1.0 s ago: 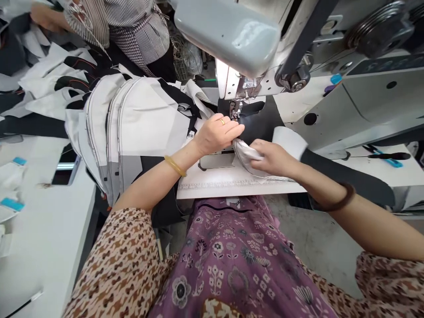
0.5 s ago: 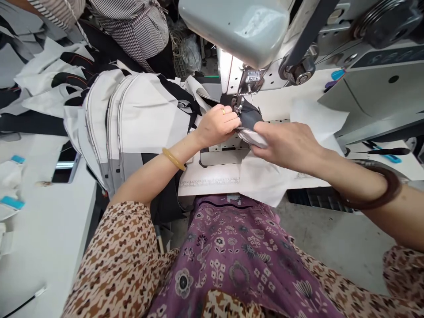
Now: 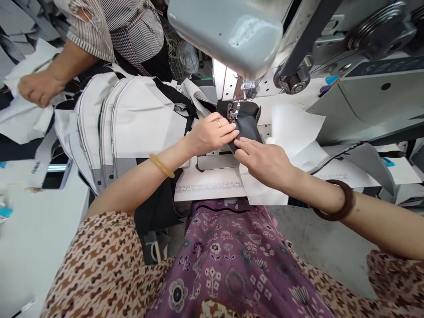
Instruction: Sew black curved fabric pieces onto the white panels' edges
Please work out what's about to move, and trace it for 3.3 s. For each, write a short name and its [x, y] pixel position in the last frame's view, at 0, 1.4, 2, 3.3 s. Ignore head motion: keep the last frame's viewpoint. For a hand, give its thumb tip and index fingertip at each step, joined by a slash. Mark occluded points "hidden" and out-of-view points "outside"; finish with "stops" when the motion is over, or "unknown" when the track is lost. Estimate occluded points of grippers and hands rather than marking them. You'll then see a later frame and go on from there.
white panel with black curved fabric piece: [255, 133] [251, 125] [269, 126] [249, 126]
left hand: [232, 135]/[237, 135] [230, 136]/[235, 134] [228, 135]/[225, 139] [234, 131]/[233, 131]
right hand: [247, 153]/[242, 158] [251, 142]/[247, 149] [246, 161]/[248, 157] [262, 151]/[255, 151]

